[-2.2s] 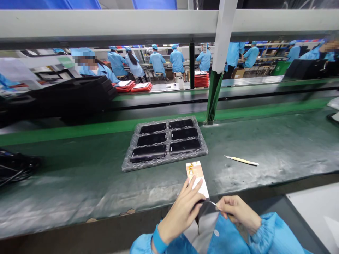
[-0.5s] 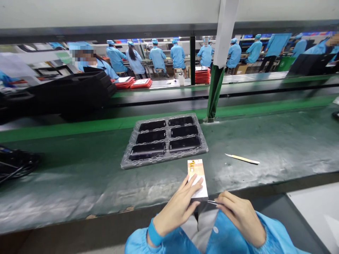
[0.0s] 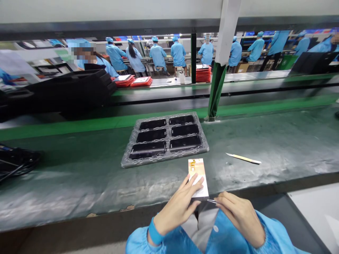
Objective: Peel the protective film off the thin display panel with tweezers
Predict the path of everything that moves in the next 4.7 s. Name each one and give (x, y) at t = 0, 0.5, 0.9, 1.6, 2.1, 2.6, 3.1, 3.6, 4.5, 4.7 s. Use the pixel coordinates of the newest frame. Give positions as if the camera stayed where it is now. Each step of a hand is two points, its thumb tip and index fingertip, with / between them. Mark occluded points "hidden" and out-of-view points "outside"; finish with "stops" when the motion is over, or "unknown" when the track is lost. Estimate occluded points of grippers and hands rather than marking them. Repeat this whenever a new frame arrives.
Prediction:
left hand: (198, 201)/(205, 187) (198, 200)/(206, 186) (198, 200)/(207, 197) (198, 199)/(207, 196) (198, 199)/(207, 196) (198, 199)/(207, 195) (194, 200)/(208, 200) stops
right hand: (219, 203)/(214, 204) (218, 203)/(214, 207) (214, 200)/(218, 210) (219, 206)/(215, 206) (220, 204)/(215, 205) (218, 205)/(215, 207) (214, 201)/(218, 211) (216, 204)/(217, 210) (213, 200)/(217, 211) (211, 202)/(217, 211)

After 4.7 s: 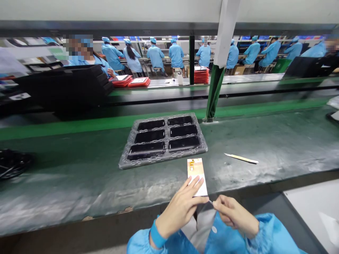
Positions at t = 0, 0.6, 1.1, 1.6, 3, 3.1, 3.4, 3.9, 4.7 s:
left hand: (193, 201)/(208, 201) (197, 199)/(204, 179) (197, 199)/(204, 180) (198, 199)/(204, 180) (193, 199)/(210, 199) (193, 200)/(210, 200) (195, 200)/(210, 199) (197, 198)/(208, 192) (194, 198)/(202, 179)
right hand: (211, 201)/(216, 210) (210, 201)/(216, 211) (216, 205)/(213, 207) (218, 203)/(214, 206) (212, 198)/(217, 208) (211, 199)/(217, 208) (215, 201)/(221, 212) (213, 197)/(217, 211) (211, 199)/(214, 212)

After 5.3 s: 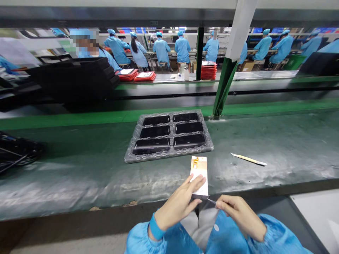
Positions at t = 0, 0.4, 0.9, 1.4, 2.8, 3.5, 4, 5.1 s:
thin white display panel with orange flex cable: (199, 176) (199, 177) (199, 176) (199, 177) (197, 178) (197, 183) stops
metal tweezers with dark grip: (218, 204) (218, 204) (219, 204) (218, 203) (214, 205) (209, 205) stops
left hand: (198, 198)/(207, 178) (196, 198)/(206, 178) (196, 199)/(205, 179) (199, 199)/(206, 179) (199, 198)/(206, 182) (194, 207)/(202, 189) (192, 207)/(202, 189) (188, 206)/(199, 186)
right hand: (213, 200)/(220, 213) (212, 201)/(219, 213) (214, 199)/(217, 213) (214, 199)/(218, 212) (210, 201)/(210, 212) (204, 205)/(207, 207) (201, 205)/(206, 210) (201, 206)/(209, 211)

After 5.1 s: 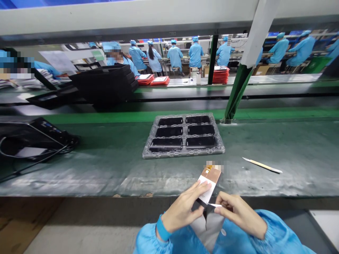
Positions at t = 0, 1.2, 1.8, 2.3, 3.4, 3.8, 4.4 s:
thin white display panel with orange flex cable: (209, 184) (208, 184) (206, 175) (205, 174) (206, 176) (217, 178) (220, 177)
metal tweezers with dark grip: (220, 206) (220, 205) (229, 198) (243, 192) (236, 204) (237, 213) (240, 214)
left hand: (199, 205)/(211, 185) (201, 202)/(212, 186) (219, 198)/(218, 187) (225, 179)/(228, 186) (203, 199)/(214, 181) (217, 198)/(224, 186) (221, 195)/(227, 184)
right hand: (212, 205)/(219, 211) (215, 202)/(219, 211) (225, 198)/(225, 203) (245, 195)/(239, 189) (236, 206)/(233, 205) (235, 216)/(229, 213) (240, 215)/(235, 214)

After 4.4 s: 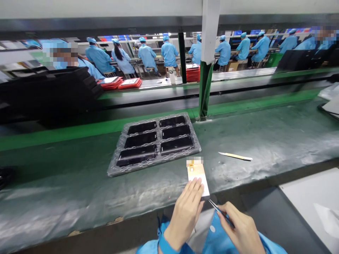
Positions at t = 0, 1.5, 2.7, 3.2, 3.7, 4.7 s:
metal tweezers with dark grip: (220, 211) (218, 207) (224, 204) (224, 204) (225, 206) (222, 205)
left hand: (199, 197)/(205, 184) (202, 195)/(206, 183) (209, 194)/(210, 181) (209, 194)/(210, 181) (209, 193)/(211, 183) (204, 195)/(209, 179)
right hand: (219, 212)/(216, 212) (215, 204)/(219, 217) (224, 206)/(221, 210) (222, 200)/(224, 212) (226, 202)/(225, 209) (221, 200)/(217, 209)

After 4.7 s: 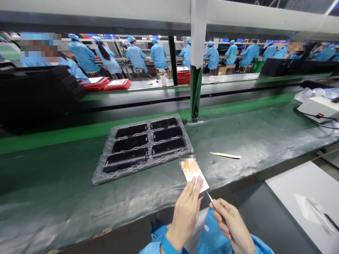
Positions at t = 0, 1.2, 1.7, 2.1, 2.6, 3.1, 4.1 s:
metal tweezers with dark grip: (214, 203) (217, 202) (217, 202) (215, 206) (223, 197) (227, 185) (217, 199)
left hand: (197, 195)/(201, 179) (199, 194)/(203, 178) (199, 195)/(203, 178) (198, 194)/(203, 177) (204, 194)/(207, 184) (210, 165)/(213, 169) (202, 194)/(204, 181)
right hand: (213, 198)/(210, 208) (213, 200)/(214, 210) (218, 198)/(214, 206) (215, 201)/(211, 210) (219, 198)/(218, 201) (224, 188)/(222, 190) (217, 200)/(214, 202)

